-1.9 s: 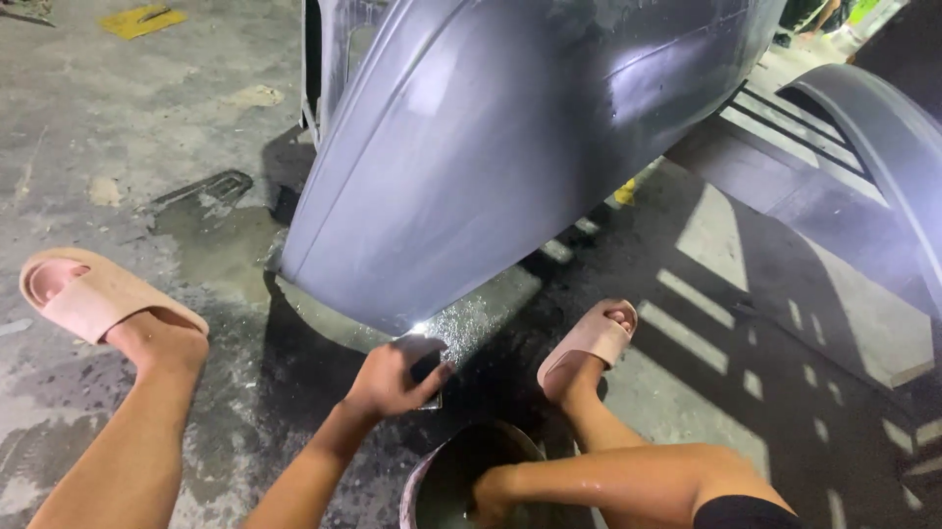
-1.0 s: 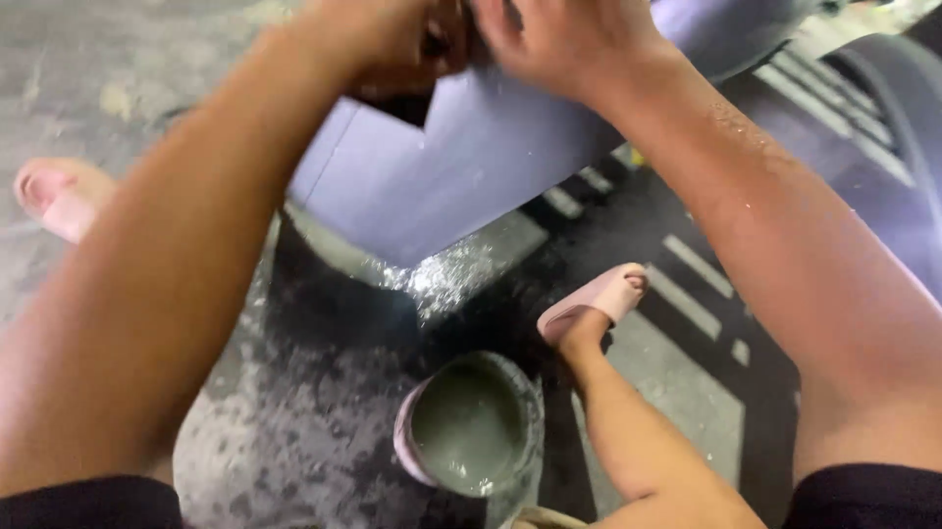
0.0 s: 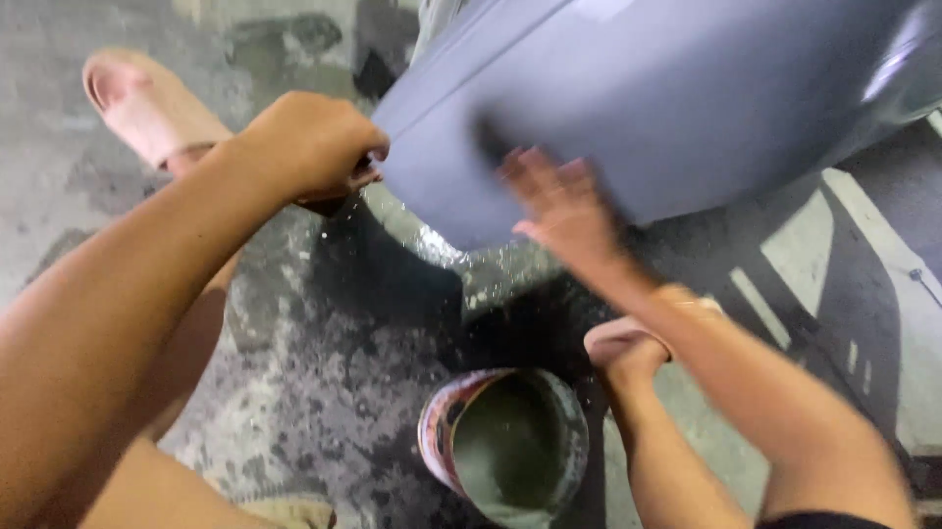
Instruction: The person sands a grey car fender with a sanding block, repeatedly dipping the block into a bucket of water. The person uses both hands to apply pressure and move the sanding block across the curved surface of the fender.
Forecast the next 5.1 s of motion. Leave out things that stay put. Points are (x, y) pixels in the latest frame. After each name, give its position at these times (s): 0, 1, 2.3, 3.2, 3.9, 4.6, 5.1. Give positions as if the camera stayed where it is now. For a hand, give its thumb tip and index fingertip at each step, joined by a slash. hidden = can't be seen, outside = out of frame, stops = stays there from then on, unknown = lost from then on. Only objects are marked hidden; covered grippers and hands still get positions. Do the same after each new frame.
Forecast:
dark sanding block: (333, 195) (328, 194) (488, 227) (787, 238) (785, 227) (741, 241) hidden
left hand: (368, 172)/(367, 159) (350, 149)/(350, 149) (493, 195)/(475, 173) (485, 118)/(454, 115) (525, 80)/(502, 71) outside (793, 65)/(776, 41)
right hand: (516, 229)/(507, 169) (386, 192)/(377, 164) (488, 273)/(495, 224) (813, 260)/(786, 229) (806, 213)/(780, 189) (756, 234)/(740, 230) (918, 312)/(930, 304)

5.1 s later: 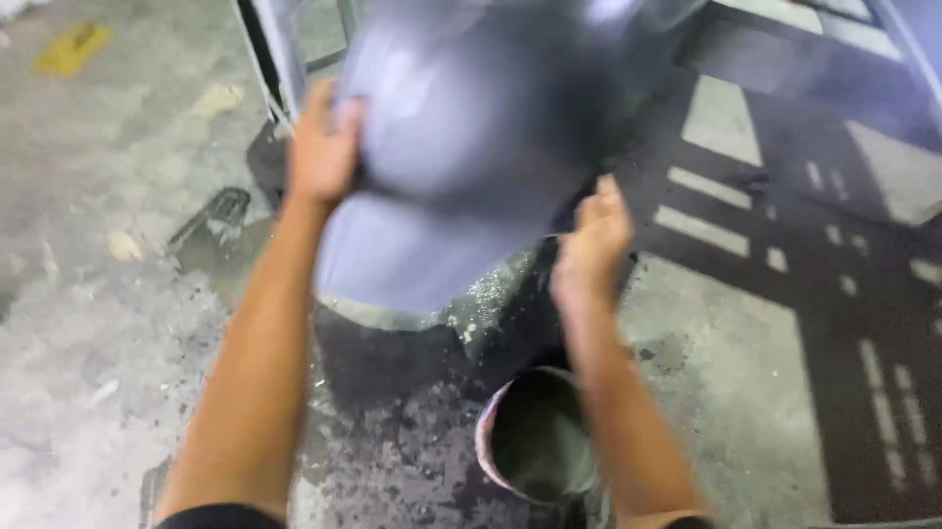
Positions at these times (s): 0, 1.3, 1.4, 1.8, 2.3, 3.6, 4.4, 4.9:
dark sanding block: hidden (503, 90) (490, 134) (493, 99) (463, 172) (443, 215) (415, 240) (421, 209)
left hand: (356, 108)/(337, 84) (248, 193)/(156, 90) (255, 186)/(167, 84) (259, 177)/(159, 79) (276, 175)/(179, 69) (240, 179)/(136, 110) (335, 205)/(181, 149) (323, 182)/(210, 127)
right hand: (591, 205)/(606, 178) (493, 119)/(502, 85) (480, 165)/(486, 127) (487, 125)/(491, 92) (460, 185)/(464, 150) (435, 223)/(438, 202) (414, 250)/(410, 234) (414, 222)/(418, 198)

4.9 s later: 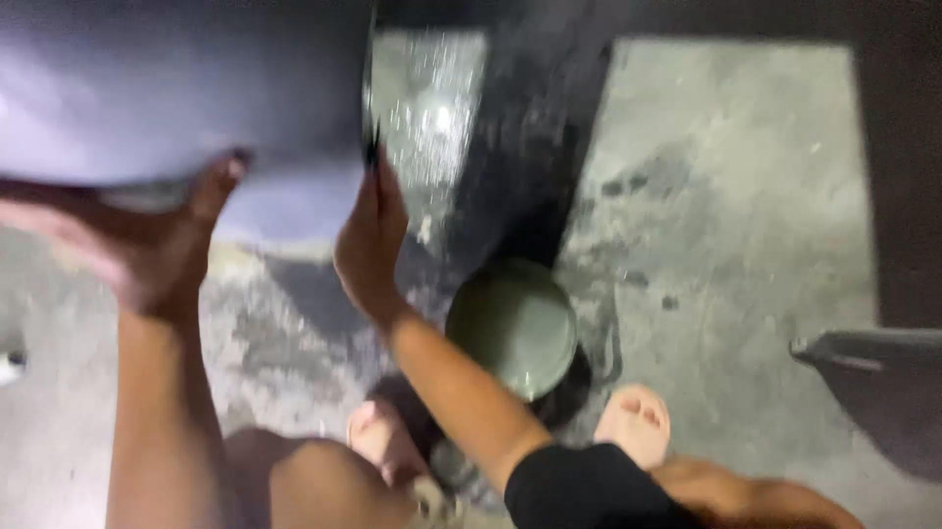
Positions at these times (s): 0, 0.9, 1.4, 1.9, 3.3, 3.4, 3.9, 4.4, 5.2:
dark sanding block: (372, 153) (387, 204) (385, 238) (391, 229) (385, 200) (377, 182) (373, 119) outside (365, 144)
left hand: (247, 149)/outside (282, 169)/(7, 205) (275, 200)/outside (297, 192)/outside (289, 189)/(7, 221) (284, 184)/(4, 219) (264, 175)/outside (261, 186)/outside (257, 180)/outside
right hand: (363, 176)/(367, 136) (386, 219)/(387, 187) (390, 238)/(378, 229) (393, 233)/(386, 214) (383, 203)/(374, 178) (375, 205)/(380, 156) (363, 162)/(383, 102) (375, 42)/outside (358, 178)/(371, 128)

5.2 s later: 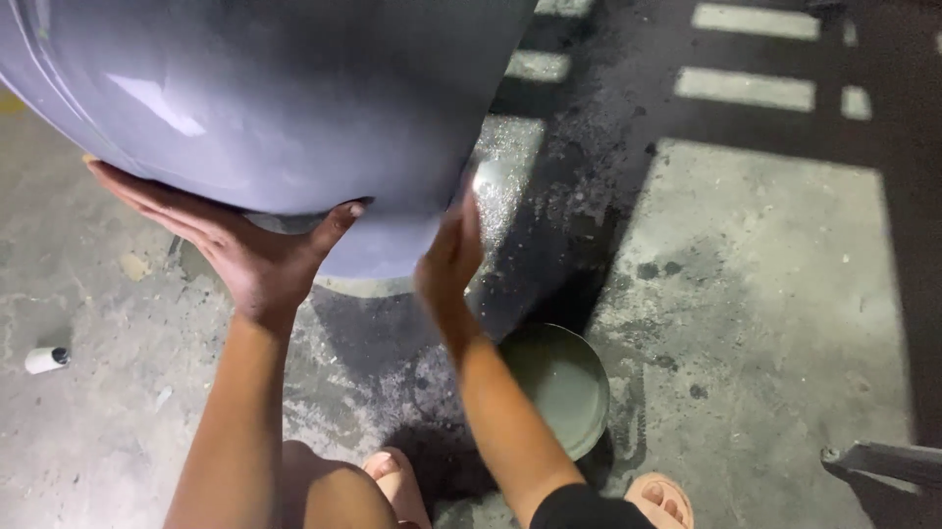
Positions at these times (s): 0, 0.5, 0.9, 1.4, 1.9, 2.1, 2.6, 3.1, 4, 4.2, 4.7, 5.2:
dark sanding block: (462, 188) (481, 132) (512, 59) (470, 159) (444, 206) (501, 78) (457, 177) (441, 201) (499, 74) (467, 159) (483, 100) (444, 221)
left hand: (365, 204)/(143, 186) (361, 211)/(149, 208) (367, 210)/(140, 202) (368, 212)/(130, 198) (359, 201)/(115, 192) (360, 205)/(118, 188) (358, 204)/(115, 198) (360, 199)/(94, 201) (364, 211)/(116, 197) (362, 214)/(108, 205) (352, 213)/(87, 214) (362, 192)/(114, 177)
right hand: (452, 216)/(468, 175) (470, 172)/(488, 118) (500, 98)/(522, 42) (467, 185)/(475, 122) (436, 229)/(455, 183) (491, 110)/(507, 51) (445, 201)/(466, 154) (433, 221)/(452, 174) (485, 118)/(508, 57) (453, 187)/(471, 129) (470, 144)/(484, 88) (441, 219)/(435, 193)

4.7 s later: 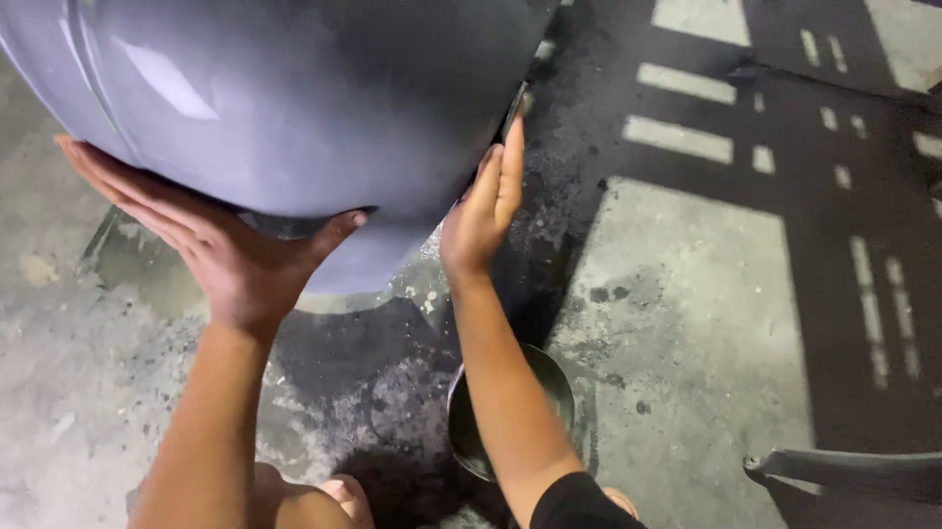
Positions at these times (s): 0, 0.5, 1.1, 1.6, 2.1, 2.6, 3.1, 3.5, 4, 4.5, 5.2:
dark sanding block: (511, 118) (446, 227) (489, 187) (448, 242) (450, 227) (476, 198) (448, 228) (397, 274) (402, 268) (401, 272) (468, 182)
left hand: (373, 208)/(127, 173) (379, 190)/(152, 141) (379, 192)/(175, 148) (390, 194)/(184, 156) (383, 187)/(163, 132) (393, 187)/(178, 145) (392, 185)/(159, 145) (372, 181)/(128, 134) (369, 190)/(118, 147) (372, 189)/(121, 147) (362, 191)/(135, 145)
right hand: (496, 154)/(510, 108) (445, 225)/(438, 201) (471, 206)/(490, 171) (443, 238)/(428, 220) (445, 233)/(447, 205) (464, 219)/(487, 177) (442, 252)/(452, 221) (405, 264)/(400, 250) (408, 262)/(402, 246) (409, 255)/(399, 242) (451, 222)/(450, 192)

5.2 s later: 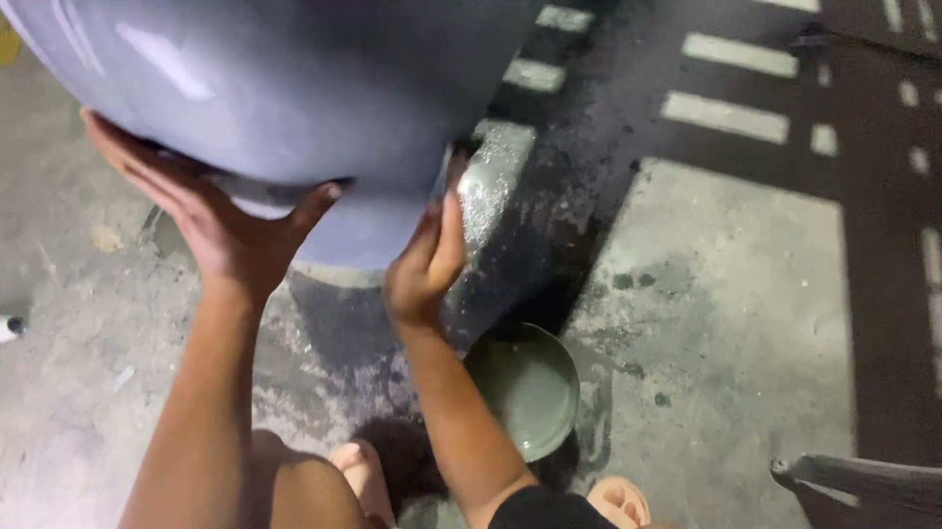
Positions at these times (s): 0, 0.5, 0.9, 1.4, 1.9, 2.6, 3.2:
dark sanding block: (449, 170) (484, 126) (494, 128) (498, 112) (468, 106) (445, 207) (447, 208)
left hand: (352, 179)/(124, 138) (354, 175)/(148, 137) (349, 178)/(149, 141) (350, 181)/(158, 144) (346, 171)/(140, 131) (361, 179)/(147, 140) (374, 184)/(165, 130)
right hand: (431, 211)/(432, 180) (473, 160)/(483, 124) (478, 164)/(493, 117) (487, 141)/(502, 103) (459, 148)/(483, 99) (422, 237)/(444, 208) (425, 247)/(433, 219)

